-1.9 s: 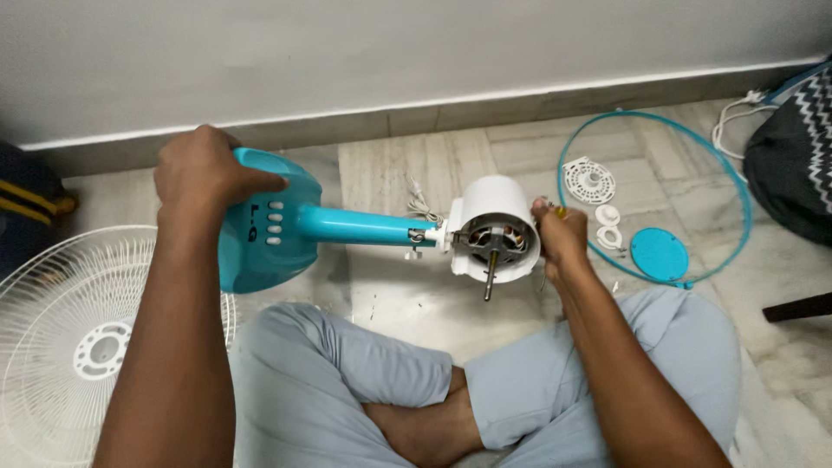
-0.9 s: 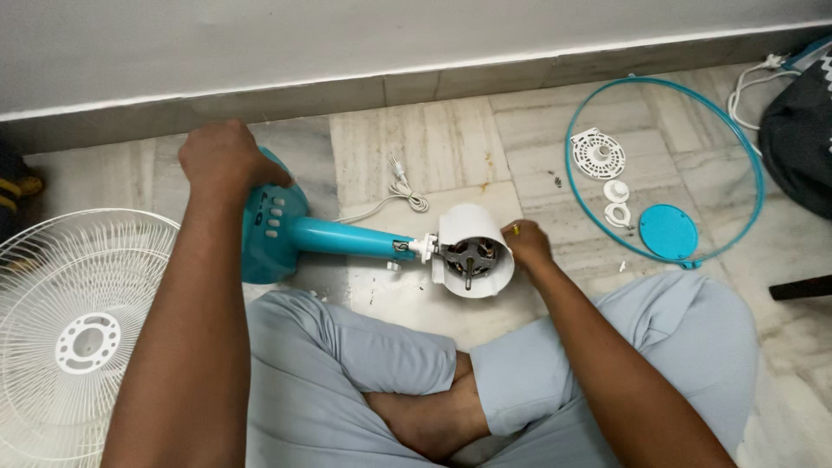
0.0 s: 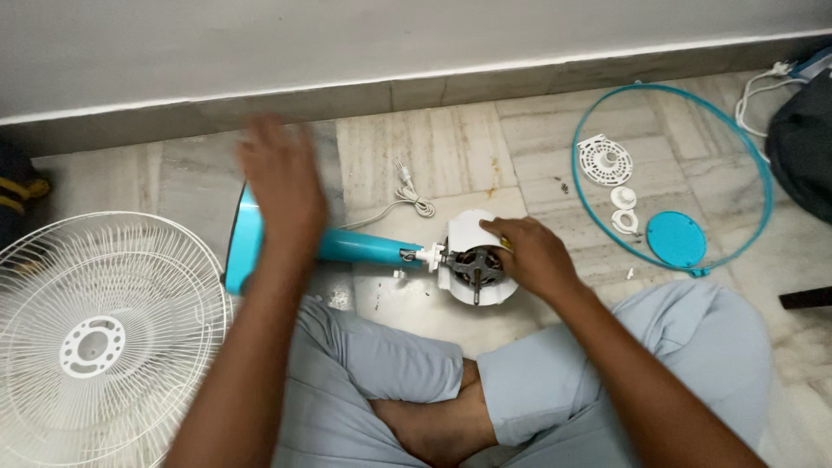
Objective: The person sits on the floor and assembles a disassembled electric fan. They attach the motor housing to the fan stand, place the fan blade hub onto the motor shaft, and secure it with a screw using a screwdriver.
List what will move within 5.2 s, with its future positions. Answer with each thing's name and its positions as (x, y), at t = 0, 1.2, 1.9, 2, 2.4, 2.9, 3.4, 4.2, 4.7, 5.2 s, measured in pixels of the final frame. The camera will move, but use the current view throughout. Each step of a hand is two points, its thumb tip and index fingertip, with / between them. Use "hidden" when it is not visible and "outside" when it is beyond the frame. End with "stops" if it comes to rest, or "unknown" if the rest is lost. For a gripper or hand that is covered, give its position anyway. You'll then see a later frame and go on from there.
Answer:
teal table fan body with motor: (335, 246) (337, 228) (334, 232) (331, 229) (328, 238) (331, 237) (326, 243) (320, 240) (321, 239) (325, 231)
white motor housing shell: (476, 254) (498, 230) (480, 225) (478, 238) (479, 214) (488, 220) (493, 231) (485, 227) (481, 214) (474, 209)
yellow-handled screwdriver: (506, 243) (512, 178) hidden hidden hidden (525, 214) (526, 220) (518, 222) (518, 211) (495, 222)
left hand: (299, 162)/(294, 120) (427, 254)/(423, 234) (431, 253)/(421, 236) (429, 253)/(421, 238) (427, 264)/(420, 244) (427, 262)/(421, 236) (427, 262)/(420, 242) (417, 256)/(413, 236) (420, 253)/(410, 237) (428, 252)/(409, 229)
right hand: (498, 252)/(483, 224) (478, 202)/(487, 181) (485, 226)/(487, 221) (486, 223)/(484, 219) (496, 230)/(478, 219) (488, 234)/(491, 202) (516, 227)/(515, 207) (512, 220)/(507, 205) (501, 212)/(504, 192) (475, 221)/(470, 203)

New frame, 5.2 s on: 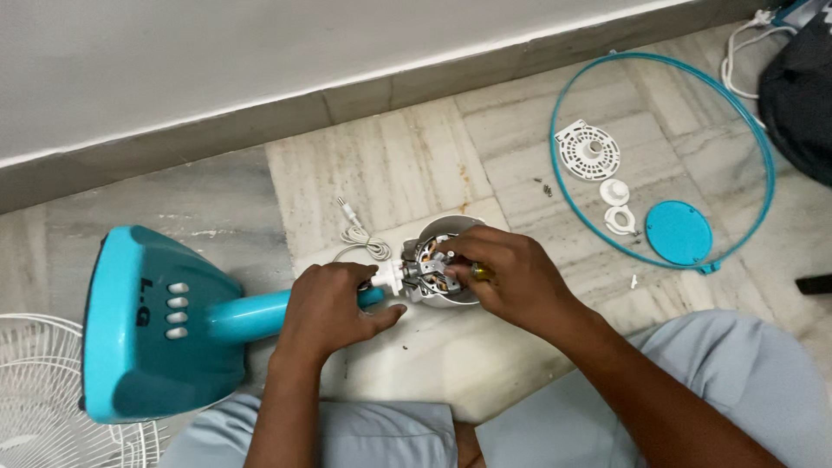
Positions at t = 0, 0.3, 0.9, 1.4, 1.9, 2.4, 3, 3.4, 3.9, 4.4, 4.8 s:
white motor housing shell: (449, 257) (449, 257) (449, 257) (449, 257) (449, 257) (449, 257) hidden hidden hidden (491, 274) (490, 273)
white perforated motor cover: (588, 151) (588, 151) (588, 151) (574, 150) (572, 129) (474, 276) (429, 262) (436, 268) (454, 272) (439, 267) (441, 265)
yellow-handled screwdriver: (481, 272) (472, 270) (565, 162) (585, 160) (605, 130) (543, 246) (501, 268) (504, 260) (534, 255) (518, 252) (518, 258)
left hand: (398, 312)/(370, 280) (413, 302)/(385, 249) (431, 268)/(423, 249) (429, 275)/(422, 249) (449, 291)/(394, 215) (441, 299)/(413, 245) (435, 314)/(401, 227) (438, 316)/(415, 236) (436, 321)/(420, 239) (444, 317)/(425, 229) (445, 320)/(426, 227)
right hand: (455, 272)/(445, 249) (455, 269)/(444, 256) (542, 174)/(542, 161) (569, 163)/(590, 140) (576, 134)/(592, 117) (492, 251)/(493, 217) (459, 273)/(454, 244) (464, 274)/(460, 248) (509, 313)/(491, 235) (490, 305)/(473, 244) (489, 303)/(471, 239)

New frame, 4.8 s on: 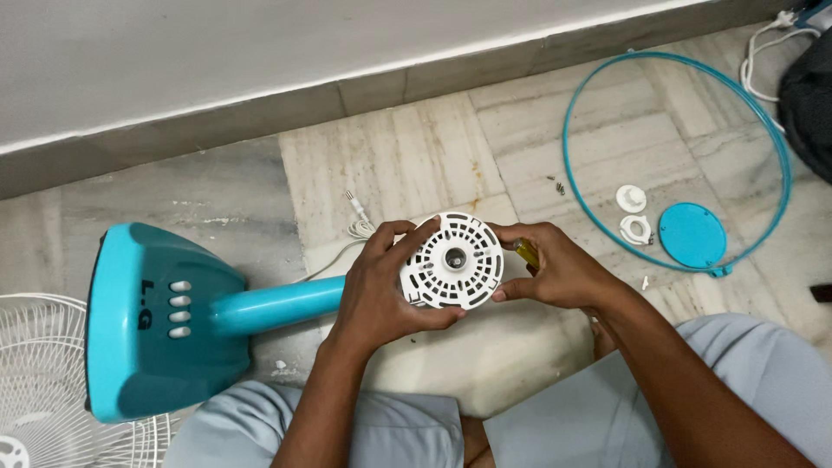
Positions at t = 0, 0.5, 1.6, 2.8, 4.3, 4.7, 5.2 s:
yellow-handled screwdriver: (528, 255) (527, 237) (519, 245) (514, 247) (530, 286) (516, 248) (517, 249)
left hand: (454, 316)/(436, 222) (456, 316)/(428, 219) (470, 321)/(430, 218) (475, 305)/(435, 216) (460, 312)/(437, 215) (467, 311)/(440, 216) (476, 312)/(439, 206)
right hand: (497, 300)/(480, 235) (484, 241)/(480, 220) (483, 237)/(480, 239) (481, 230)/(469, 234) (500, 254)/(470, 232) (482, 247)/(464, 231) (480, 243)/(466, 229)

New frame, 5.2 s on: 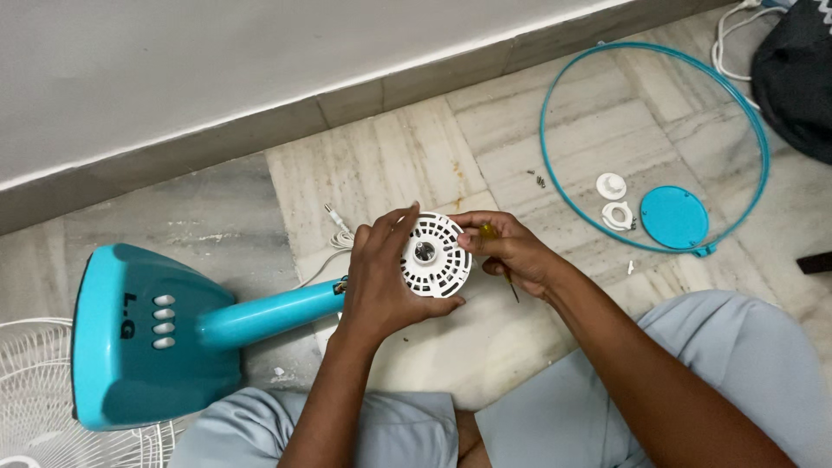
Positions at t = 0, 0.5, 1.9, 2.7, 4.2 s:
left hand: (455, 307)/(412, 206) (412, 312)/(379, 203) (408, 314)/(398, 222) (446, 294)/(395, 220) (441, 279)/(389, 218)
right hand: (456, 240)/(445, 227) (456, 243)/(446, 225) (456, 243)/(446, 224) (466, 290)/(440, 224) (481, 215)/(478, 188)

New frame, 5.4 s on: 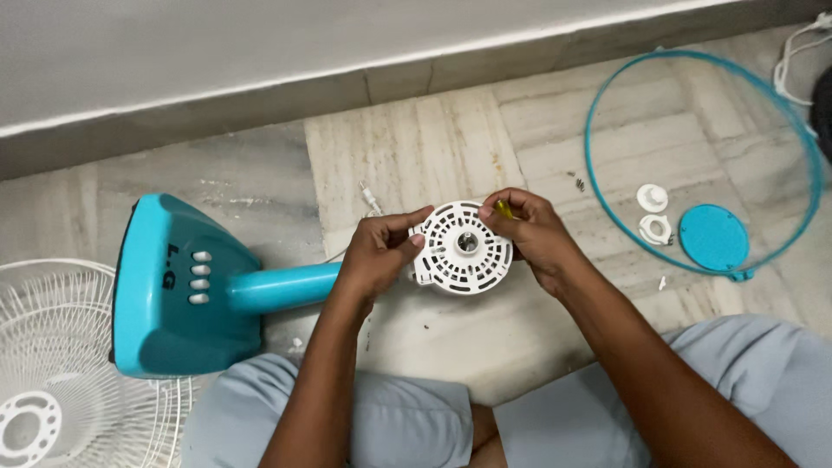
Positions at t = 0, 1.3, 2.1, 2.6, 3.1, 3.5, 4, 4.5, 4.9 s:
yellow-handled screwdriver: (504, 212) (497, 204) (574, 172) (567, 156) (537, 229) (493, 235) (486, 238) (510, 227) (515, 228)
small metal screw: (571, 174) (571, 174) hidden hidden (499, 218) hidden hidden hidden hidden
left hand: (427, 239)/(433, 210) (460, 241)/(452, 221) (457, 240)/(454, 233) (448, 242)/(455, 231) (449, 236)/(458, 230) (447, 243)/(458, 230) stops
right hand: (478, 214)/(480, 215) (493, 208)/(486, 202) (567, 176)/(567, 175) (559, 161)/(560, 157) (496, 228)/(498, 212) (459, 273)/(467, 208) (455, 270)/(459, 209) (465, 272)/(487, 207) (475, 248)/(483, 230)

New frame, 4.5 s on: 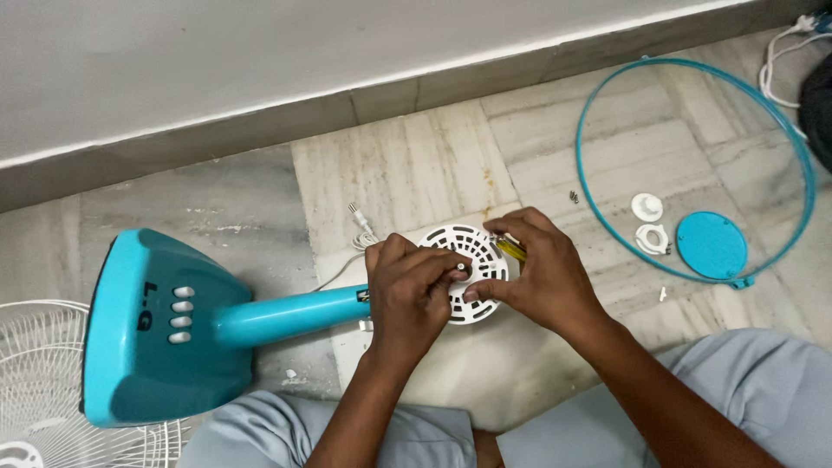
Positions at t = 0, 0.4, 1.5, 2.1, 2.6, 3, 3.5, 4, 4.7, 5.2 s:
yellow-handled screwdriver: (512, 248) (517, 248) (539, 252) (539, 250) (535, 256) (525, 264) stops
right hand: (468, 296)/(487, 228) (477, 271)/(484, 251) (508, 276)/(498, 236) (502, 249)/(503, 234) (508, 258)/(502, 242) (486, 284)/(493, 256) (483, 317)/(482, 237) (485, 322)/(480, 240) (482, 327)/(477, 243) (485, 321)/(485, 244)

